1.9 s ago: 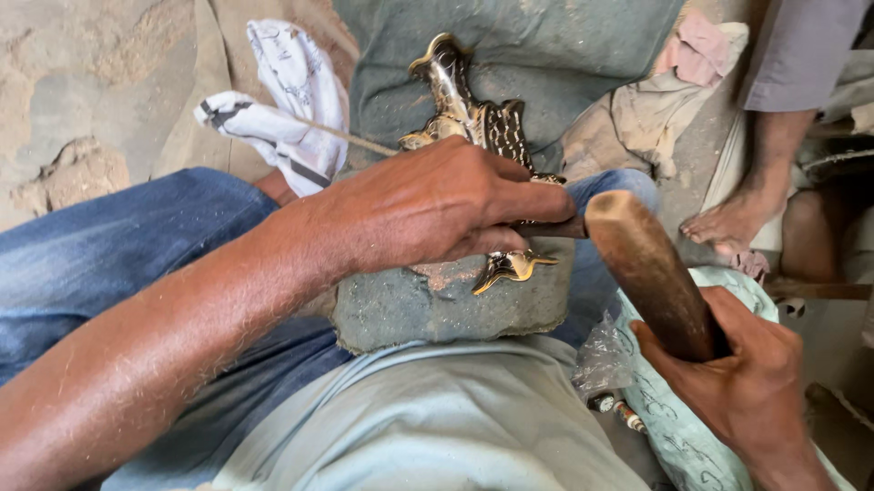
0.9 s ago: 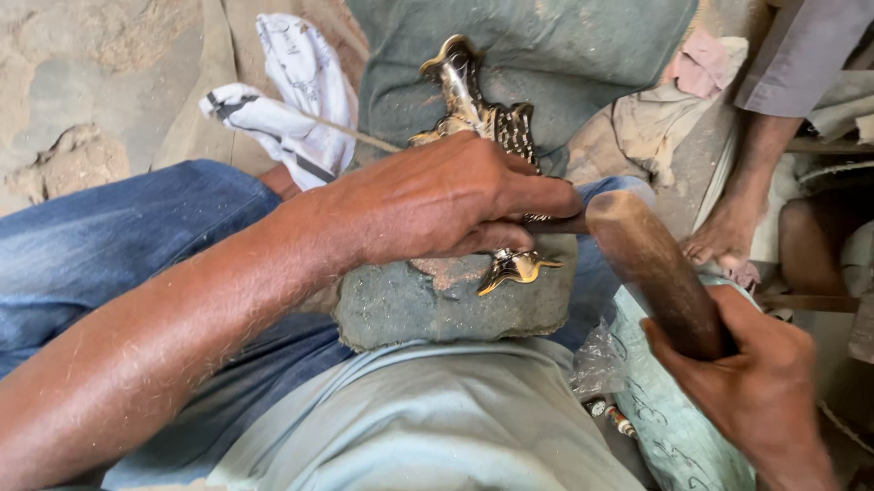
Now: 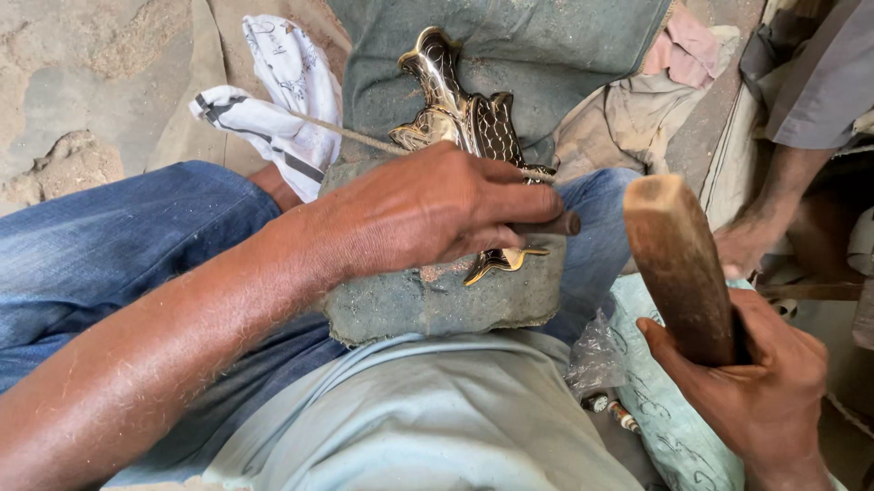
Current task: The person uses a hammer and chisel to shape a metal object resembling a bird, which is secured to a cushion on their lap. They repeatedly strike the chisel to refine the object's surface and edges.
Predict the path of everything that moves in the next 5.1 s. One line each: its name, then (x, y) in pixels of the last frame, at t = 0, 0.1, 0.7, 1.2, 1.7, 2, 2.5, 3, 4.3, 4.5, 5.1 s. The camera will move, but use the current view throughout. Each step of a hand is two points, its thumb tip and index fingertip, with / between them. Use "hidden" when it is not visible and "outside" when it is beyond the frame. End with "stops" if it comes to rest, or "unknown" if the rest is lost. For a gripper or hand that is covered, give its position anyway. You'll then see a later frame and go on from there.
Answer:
wooden mallet stick: (683, 276) (746, 270) (772, 288) (657, 286) (769, 291) (659, 287) (764, 293) (753, 315) (616, 272) stops
dark metal chisel: (546, 225) (550, 224) (552, 224) (546, 227) (554, 227) (551, 229) (555, 231) (550, 222) hidden hidden (469, 188)
left hand: (531, 251)/(556, 208) (530, 249)/(562, 205) (527, 257)/(566, 210) (528, 256)/(574, 206) (533, 258)/(582, 217) (530, 258)/(582, 216) (524, 260)/(577, 214) (527, 259)/(565, 207) (536, 374)/(539, 377) (561, 384)/(571, 370) (470, 225)/(469, 186)
right hand: (657, 328)/(698, 308) (652, 326)/(689, 304) (645, 314)/(673, 312) (649, 310)/(678, 301) (648, 302)/(672, 301) (646, 307)/(672, 302) (650, 299)/(676, 298) (653, 307)/(676, 307) (590, 269)/(595, 263) (590, 270)/(596, 262) (591, 273)/(595, 254)

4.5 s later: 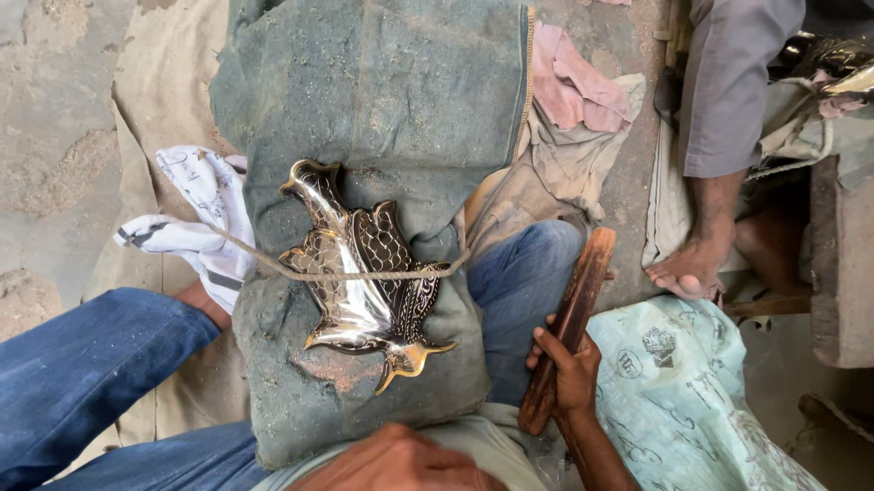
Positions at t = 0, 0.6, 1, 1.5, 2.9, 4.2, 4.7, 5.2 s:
wooden mallet stick: (568, 330) (562, 327) (605, 334) (551, 325) (655, 360) (603, 367) (640, 355) (597, 352)
dark metal chisel: hidden (357, 307) (402, 316) (422, 330) (432, 355) (442, 369) (444, 358) (441, 359)
left hand: outside/(493, 478) (362, 345)/(357, 305) (402, 349)/(417, 299) (406, 368)/(428, 318) (409, 380)/(444, 340) (422, 396)/(461, 357) (414, 377)/(453, 339) (419, 384)/(449, 340)
right hand: (540, 332)/(546, 321) (537, 337)/(541, 314) (529, 382)/(548, 334) (569, 362)/(589, 331) (582, 354)/(597, 333) (601, 364)/(604, 355) (619, 376)/(640, 356) (624, 370)/(633, 354)

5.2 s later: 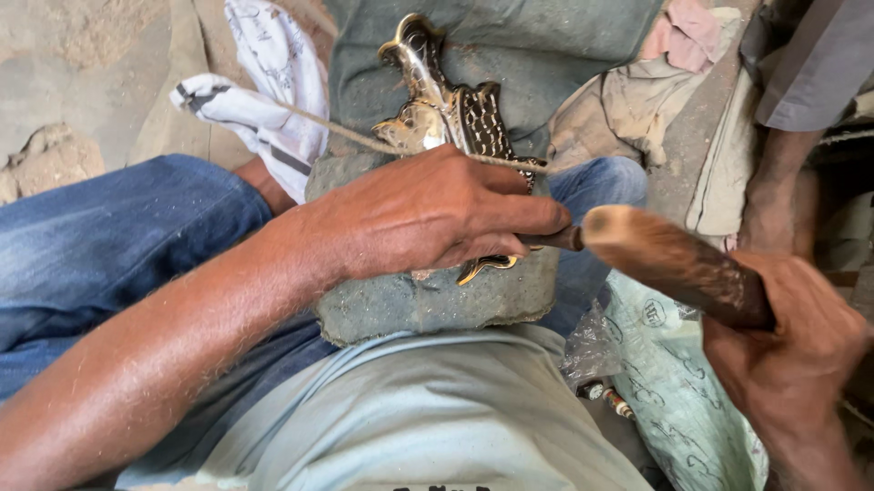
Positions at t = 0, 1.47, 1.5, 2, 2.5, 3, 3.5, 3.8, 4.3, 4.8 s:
wooden mallet stick: (680, 267) (728, 247) (730, 231) (737, 256) (736, 248) (656, 250) (746, 252) (668, 243) (763, 229) (712, 213)
dark metal chisel: (552, 239) (566, 215) (566, 216) (567, 226) (568, 226) (565, 225) (565, 216) (564, 212) (564, 202) (557, 200)
left hand: (525, 261)/(562, 221) (544, 245)/(592, 200) (544, 245)/(595, 200) (539, 252)/(586, 210) (538, 250)/(593, 211) (536, 250)/(604, 212) (533, 248)/(596, 209) (533, 241)/(584, 195) (534, 239)/(590, 193) (528, 238)/(585, 188)
right hand: (704, 287)/(725, 270) (634, 270)/(656, 254) (636, 268)/(657, 254) (659, 272)/(686, 249) (648, 255)/(668, 241) (643, 252)/(661, 246) (646, 254)/(668, 247) (652, 251)/(671, 237) (650, 242)/(675, 230) (640, 238)/(668, 227)

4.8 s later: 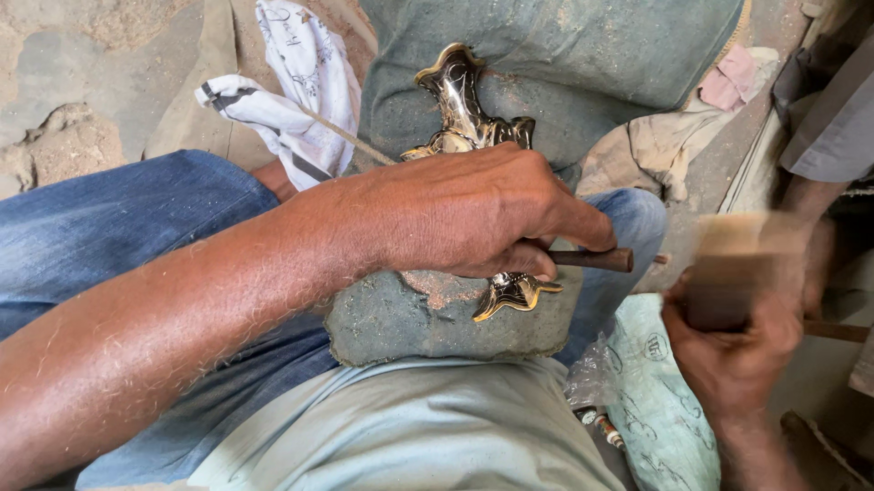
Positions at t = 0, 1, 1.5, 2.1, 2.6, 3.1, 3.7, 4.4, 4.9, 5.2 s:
wooden mallet stick: (735, 273) (780, 265) (787, 260) (764, 251) (743, 246) (756, 243) (759, 238) (785, 238) (766, 234) (783, 239)
dark metal chisel: (584, 258) (581, 242) (577, 240) (575, 238) (569, 230) (567, 233) (562, 228) stops
left hand: (551, 292)/(615, 249) (545, 278)/(604, 232) (542, 272)/(610, 227) (534, 272)/(600, 224) (534, 268)/(589, 219) (534, 270)/(594, 224) (525, 264)/(576, 217) (519, 265)/(569, 216) (515, 259)/(565, 215) (512, 262)/(567, 219)
right hand: (657, 287)/(688, 281) (667, 291)/(692, 275) (669, 298)/(690, 283) (665, 290)/(689, 275) (664, 291)/(685, 274) (665, 289)/(688, 274) (670, 282)/(691, 262) (676, 284)/(692, 267) (672, 282)/(697, 271) (677, 283)/(699, 271)

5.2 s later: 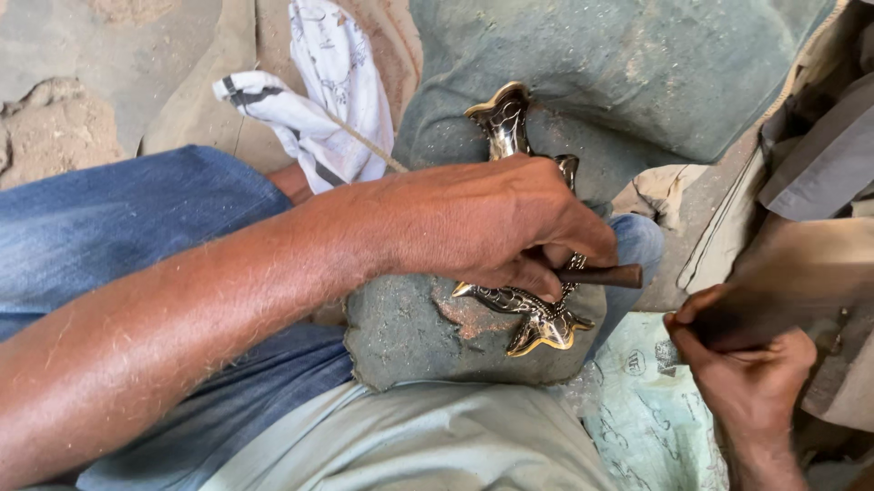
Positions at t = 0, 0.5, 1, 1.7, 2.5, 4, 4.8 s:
wooden mallet stick: (778, 289) (789, 290) (727, 278) (814, 287) (797, 290) (828, 255) (759, 76)
dark metal chisel: (595, 276) (591, 267) (588, 264) (580, 255) (564, 244) (514, 218) (492, 200)
left hand: (551, 306)/(607, 269) (550, 303)/(595, 261) (556, 303)/(602, 257) (540, 293)/(590, 242) (539, 285)/(581, 237) (511, 267)/(524, 205) (502, 250)/(493, 204)
right hand: (678, 319)/(701, 310) (676, 317)/(702, 303) (682, 306)/(708, 308) (690, 307)/(715, 310) (742, 282)/(779, 269) (750, 250)/(791, 238) (751, 182)/(737, 122)

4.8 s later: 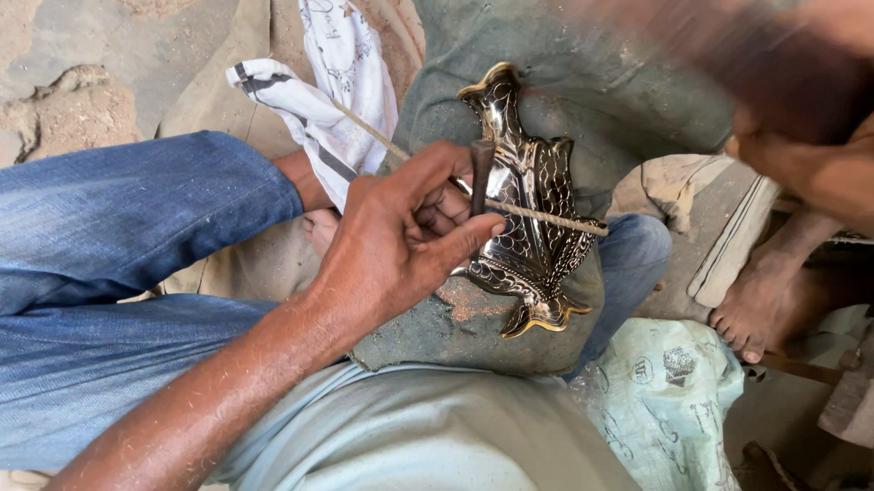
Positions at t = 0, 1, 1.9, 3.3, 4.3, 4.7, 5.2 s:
wooden mallet stick: (758, 61) (793, 86) (786, 351) (680, 383) (688, 374) (687, 374) (838, 431)
dark metal chisel: (481, 177) (484, 190) (576, 291) (569, 341) (558, 333) (554, 330) (558, 337)
left hand: (490, 227)/(482, 182) (494, 237)/(476, 210) (556, 320)/(591, 274) (534, 350)/(600, 330) (520, 339)/(586, 322) (523, 342)/(579, 317) (516, 349)/(584, 334)
right hand: (751, 170)/(736, 108) (720, 152)/(731, 129) (715, 353)/(767, 312) (668, 403)/(712, 409) (683, 402)/(723, 407) (684, 400)/(728, 403) (689, 392)/(733, 402)

